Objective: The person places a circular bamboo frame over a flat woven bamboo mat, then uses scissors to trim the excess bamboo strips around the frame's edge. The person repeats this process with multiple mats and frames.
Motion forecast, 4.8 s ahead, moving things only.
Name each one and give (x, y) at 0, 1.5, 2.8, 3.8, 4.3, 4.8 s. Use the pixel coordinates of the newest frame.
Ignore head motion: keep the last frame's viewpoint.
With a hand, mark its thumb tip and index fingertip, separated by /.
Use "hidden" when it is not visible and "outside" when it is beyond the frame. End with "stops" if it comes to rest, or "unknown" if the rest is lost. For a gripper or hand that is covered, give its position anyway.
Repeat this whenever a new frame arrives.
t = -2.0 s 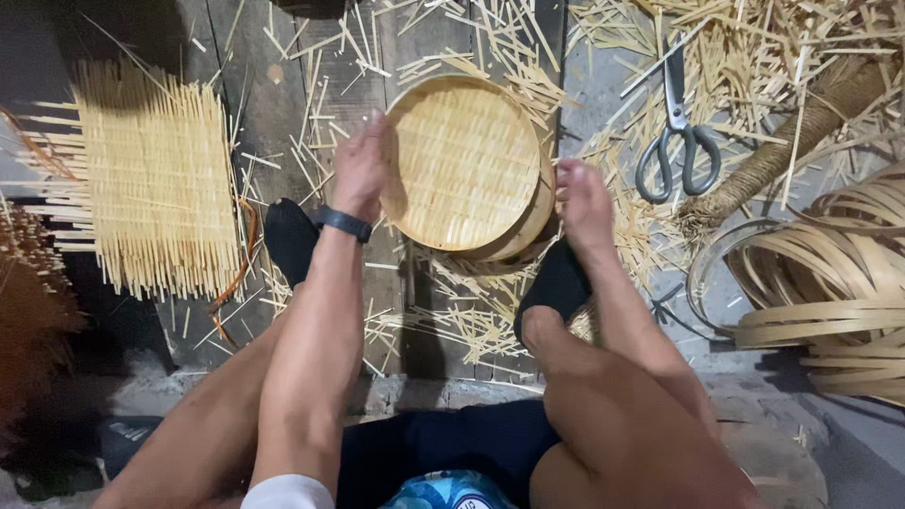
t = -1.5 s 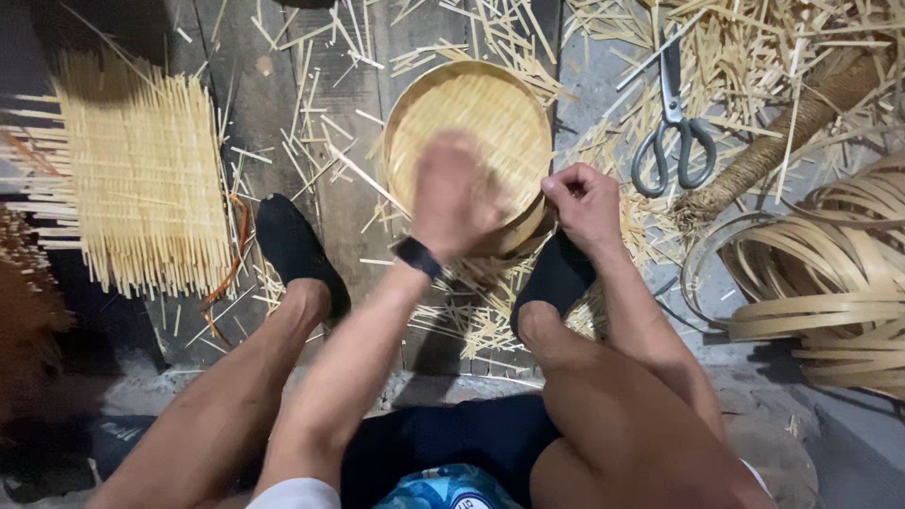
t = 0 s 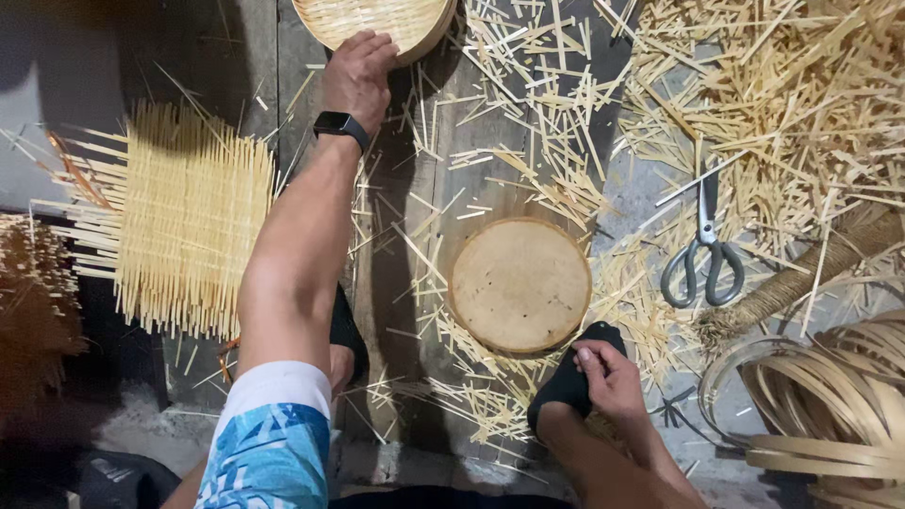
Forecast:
round woven bamboo tray: (373, 14) (378, 54) stops
woven bamboo mat: (192, 223) (122, 246) (213, 275) (485, 286) (506, 287) (519, 278)
left hand: (373, 62)/(390, 47) (219, 260)/(199, 258) (250, 300)/(249, 285) (412, 269)/(391, 240) (474, 318)/(504, 293) (463, 336)/(493, 295)
right hand: (584, 350)/(577, 345) (526, 323)/(515, 331) (590, 315)/(557, 299) (555, 290)/(557, 277) (567, 292)/(572, 274) (554, 329)/(558, 310)

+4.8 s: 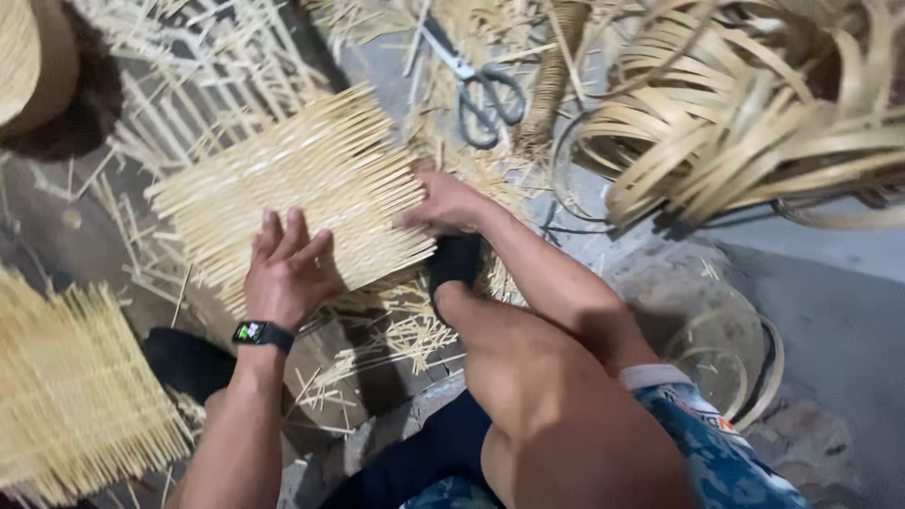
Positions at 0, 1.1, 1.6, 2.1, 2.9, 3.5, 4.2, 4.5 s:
woven bamboo mat: (294, 198) (298, 231) stops
circular bamboo frame: hidden (464, 144) (287, 205) (296, 236) (314, 260) (314, 209) (314, 200) (320, 201)
left hand: (333, 287)/(328, 234) (271, 146)/(337, 119) (251, 270)/(282, 263) (162, 239)/(201, 256) (181, 246)/(203, 276) (252, 236)/(233, 223) (250, 230)/(237, 224) (257, 229)/(242, 223)
right hand: (404, 226)/(401, 209) (571, 4)/(562, 30) (374, 91)/(362, 120) (361, 127)/(405, 174) (330, 188)/(310, 173) (370, 170)/(366, 149) (377, 164)/(378, 150) (382, 163)/(382, 150)

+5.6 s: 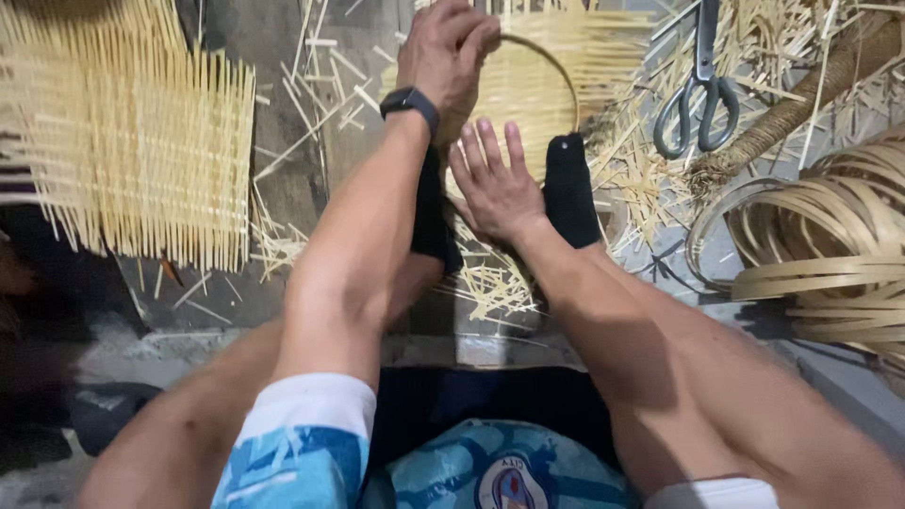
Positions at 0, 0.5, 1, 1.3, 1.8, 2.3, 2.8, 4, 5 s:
round wooden mold with handle: hidden hidden hidden hidden hidden hidden hidden (495, 99) (515, 114)
woven bamboo mat: (502, 110) (495, 103) (497, 109) (496, 123) (493, 131) (479, 140) (486, 144) (500, 91) (514, 102)
circular bamboo frame: (502, 110) (492, 117) (493, 116) (493, 126) (492, 131) (479, 139) (486, 148) hidden hidden
large metal scissors: (701, 79) (701, 79) (701, 79) (701, 79) (701, 79) (701, 79) (701, 79) (662, 142) (591, 132)
left hand: (487, 37)/(484, 30) (485, 22)/(483, 30) (485, 24)/(470, 53) (484, 32)/(464, 64) (479, 42)/(461, 72) (406, 84)/(401, 103) (431, 80)/(401, 54) (534, 87)/(438, 73) (534, 151)/(500, 68)
right hand: (455, 208)/(454, 152) (509, 37)/(507, 36) (520, 41)/(538, 51) (540, 36)/(534, 75) (541, 55)/(539, 88) (425, 58)/(444, 63) (534, 12)/(538, 14) (639, 177)/(648, 166) (595, 160)/(624, 150)

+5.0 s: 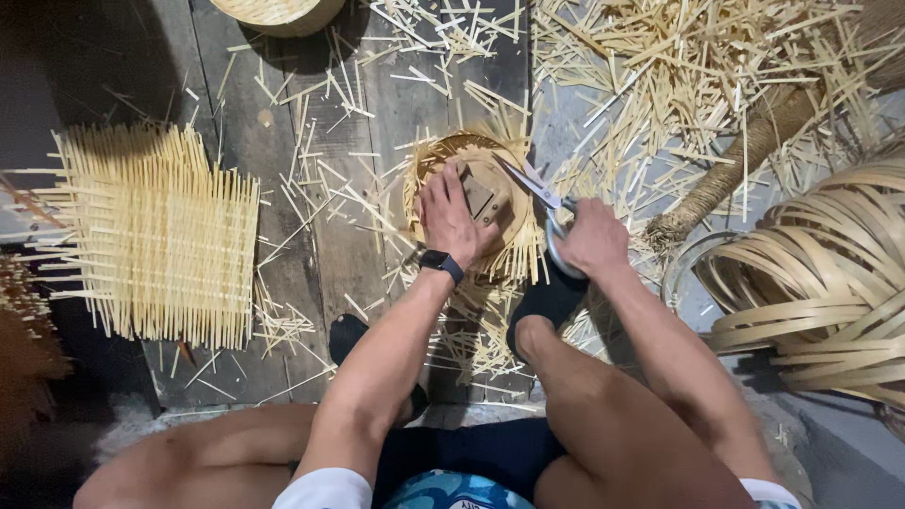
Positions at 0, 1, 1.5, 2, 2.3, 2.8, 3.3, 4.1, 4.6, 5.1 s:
round wooden mold with handle: (468, 195) (462, 204) (463, 204) (456, 203) (462, 205) (460, 207) (457, 206) (461, 215) stops
woven bamboo mat: (468, 184) (458, 193) (457, 193) (452, 194) (458, 193) (460, 197) hidden hidden hidden hidden
large metal scissors: (547, 201) (555, 183) (553, 180) (546, 183) (542, 180) (547, 180) (543, 174) (541, 187) (545, 192) (542, 184)
left hand: (492, 224)/(448, 160) (490, 230)/(431, 170) (462, 244)/(464, 174) (489, 225)/(410, 185) (480, 243)/(438, 170) (455, 256)/(463, 174) (477, 240)/(443, 164) (466, 260)/(478, 183) (442, 246)/(493, 204) (437, 237)/(488, 209)
right hand: (555, 225)/(584, 213) (572, 192)/(586, 186) (564, 201)/(591, 190) (555, 206)/(588, 175) (556, 207)/(571, 195) (568, 209)/(584, 185) (572, 192)/(583, 177) (558, 211)/(579, 205) (575, 213)/(582, 191) (566, 203)/(577, 205)

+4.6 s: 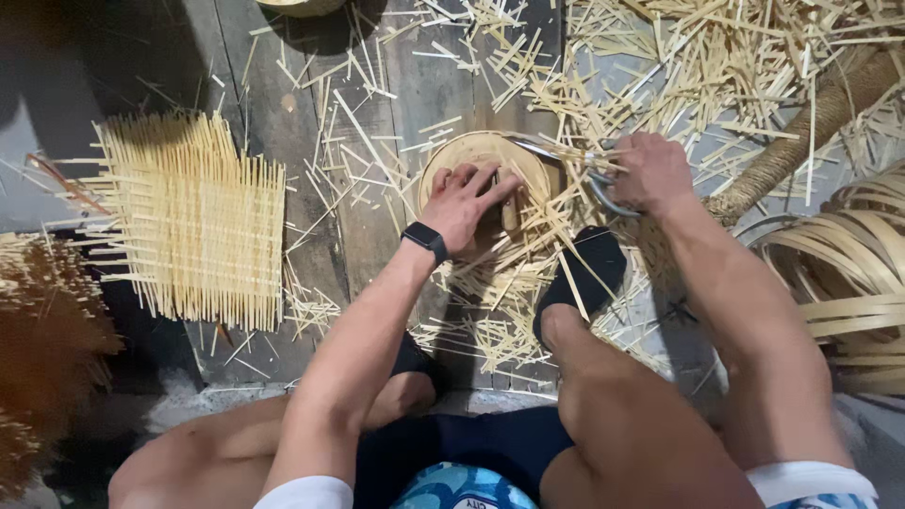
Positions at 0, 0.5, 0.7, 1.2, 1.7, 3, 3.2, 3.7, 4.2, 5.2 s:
round wooden mold with handle: (485, 192) (483, 190) (479, 186) (479, 168) (489, 182) (493, 200) (492, 198) (499, 210) (497, 205) (501, 182)
large metal scissors: (580, 161) (577, 153) (670, 117) (694, 125) (689, 123) (593, 157) (610, 149) (687, 139) stops
left hand: (468, 223)/(521, 177) (462, 214)/(516, 183) (483, 228)/(502, 169) (486, 186)/(465, 134) (484, 232)/(504, 153) (482, 248)/(521, 182) (479, 248)/(518, 178) (516, 151)/(512, 151) (442, 151)/(437, 156) (470, 224)/(479, 225)
right hand: (614, 183)/(623, 158) (604, 173)/(617, 174) (652, 131)/(668, 143) (560, 179)/(598, 124) (663, 176)/(715, 137) (608, 177)/(630, 159) (616, 185)/(630, 176) (556, 193)/(562, 186) (553, 211)/(561, 207) (551, 218)/(552, 228)

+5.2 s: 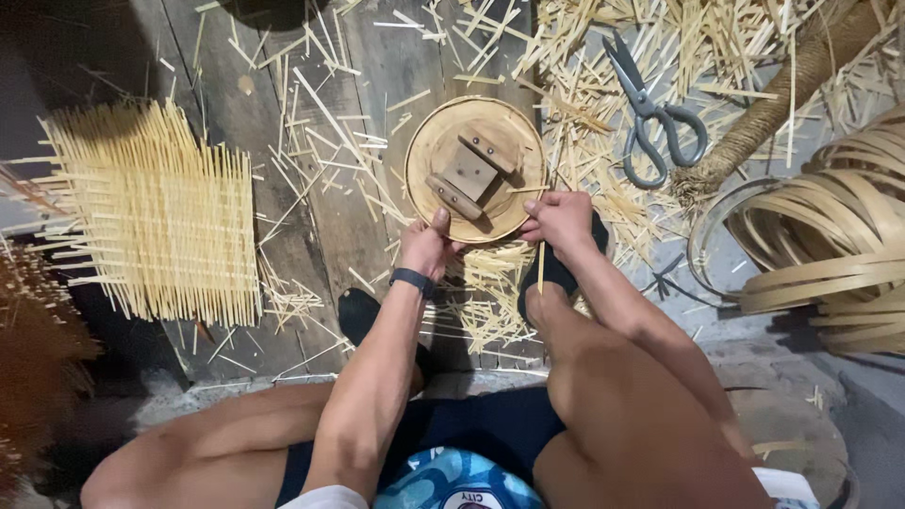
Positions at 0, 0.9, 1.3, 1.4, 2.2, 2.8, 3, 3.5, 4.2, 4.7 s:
round wooden mold with handle: (475, 168) (516, 137) (609, 138) (623, 124) (651, 129) (651, 129) (651, 129) (651, 129) (651, 129) (629, 116)
woven bamboo mat: hidden hidden (426, 156) (424, 148) (457, 142) (452, 140) (453, 122) outside outside outside
circular bamboo frame: (475, 168) (503, 130) (426, 156) (424, 148) (457, 142) (452, 140) (453, 122) outside outside outside
left hand: (444, 212)/(453, 213) (464, 159)/(466, 130) (351, 112)/(359, 153) (350, 108)/(365, 136) (481, 228)/(488, 205) (493, 214)/(492, 181) (459, 212)/(474, 183) outside outside (447, 157)/(432, 132)
right hand: (526, 205)/(527, 214) (520, 158)/(495, 159) (625, 156)/(601, 133) (608, 142)/(677, 95) (510, 180)/(506, 184) (526, 175)/(516, 192) (536, 180)/(524, 183) (547, 180)/(532, 179) (582, 169)/(599, 152) (598, 131)/(641, 98)

